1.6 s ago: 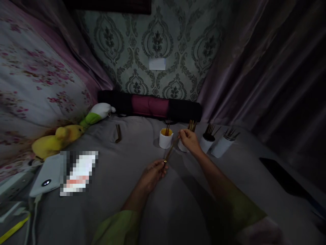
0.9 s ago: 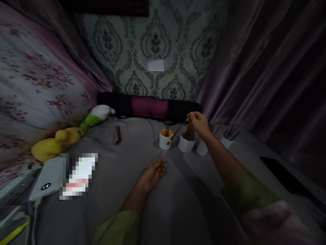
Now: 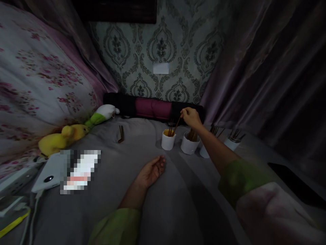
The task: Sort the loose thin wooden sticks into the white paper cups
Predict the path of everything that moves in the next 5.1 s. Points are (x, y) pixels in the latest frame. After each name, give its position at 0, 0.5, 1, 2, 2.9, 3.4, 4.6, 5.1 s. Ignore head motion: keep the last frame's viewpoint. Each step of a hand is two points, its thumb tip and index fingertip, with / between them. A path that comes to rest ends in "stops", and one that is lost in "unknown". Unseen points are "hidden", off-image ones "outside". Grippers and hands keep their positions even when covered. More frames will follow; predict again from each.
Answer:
thin golden-brown stick: (177, 124) (174, 129) (172, 129) (172, 129) hidden hidden hidden hidden
left hand: (161, 158)/(164, 157) (161, 158)/(164, 157) (161, 158)/(164, 157) (160, 158)/(164, 157) (151, 152)/(154, 152) (153, 154)/(154, 152) (125, 138)/(124, 139) (120, 138)/(120, 138)
right hand: (184, 110)/(180, 113) (178, 116)/(175, 119) (176, 120)/(173, 123) (178, 121)/(175, 124) (165, 146)/(162, 152) (165, 151)/(163, 157) stops

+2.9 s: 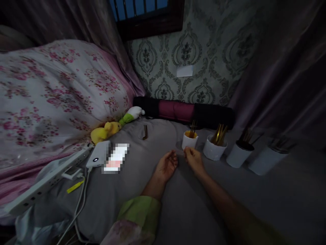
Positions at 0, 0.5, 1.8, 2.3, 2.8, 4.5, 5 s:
left hand: (172, 151)/(175, 151) (174, 153)/(175, 152) (149, 136)/(148, 137) (145, 136)/(144, 136) unknown
right hand: (186, 147)/(183, 153) (185, 152)/(183, 158) stops

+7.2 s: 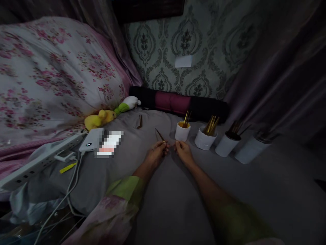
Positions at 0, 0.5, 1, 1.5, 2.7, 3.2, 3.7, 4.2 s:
thin golden-brown stick: (161, 136) (164, 130) (174, 129) (179, 137) (180, 137) (181, 137) stops
left hand: (168, 143)/(168, 142) (169, 146)/(171, 144) (171, 149)/(176, 147) (171, 152)/(177, 150) (171, 153)/(175, 149) (173, 153)/(176, 149) (174, 155)/(177, 150) (177, 155)/(178, 151)
right hand: (176, 141)/(173, 146) (177, 139)/(174, 144) (178, 137)/(174, 141) (181, 135)/(176, 140) (178, 138)/(175, 141) (179, 138)/(176, 141) (180, 138)/(177, 141) (182, 138)/(178, 140)

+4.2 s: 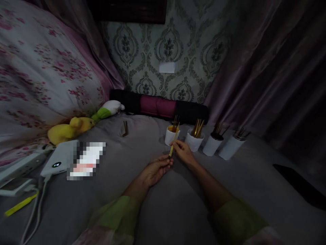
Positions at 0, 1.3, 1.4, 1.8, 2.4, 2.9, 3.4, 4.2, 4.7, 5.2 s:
thin golden-brown stick: (174, 142) (178, 142) (179, 142) (182, 134) (187, 117) (181, 117) (177, 121) (174, 124) stops
left hand: (170, 162)/(171, 156) (171, 164)/(171, 158) (171, 163)/(171, 158) (166, 159)/(169, 157) (162, 157)/(165, 154) stops
right hand: (173, 142)/(169, 145) (185, 124)/(184, 129) (186, 124)/(184, 129) (192, 116)/(190, 120) (199, 101)/(195, 106) (189, 102)/(186, 106) (180, 107)/(177, 110) (175, 114)/(172, 116) stops

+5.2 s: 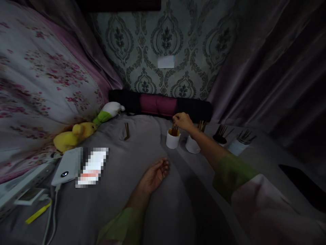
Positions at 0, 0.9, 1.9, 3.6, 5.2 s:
left hand: (163, 162)/(166, 159) (163, 161)/(166, 159) (163, 162)/(166, 160) (157, 154)/(158, 153) (130, 134)/(131, 135)
right hand: (174, 118)/(172, 121) (176, 118)/(174, 118) (177, 115)/(177, 117) (173, 151)/(169, 157) (172, 152)/(170, 159)

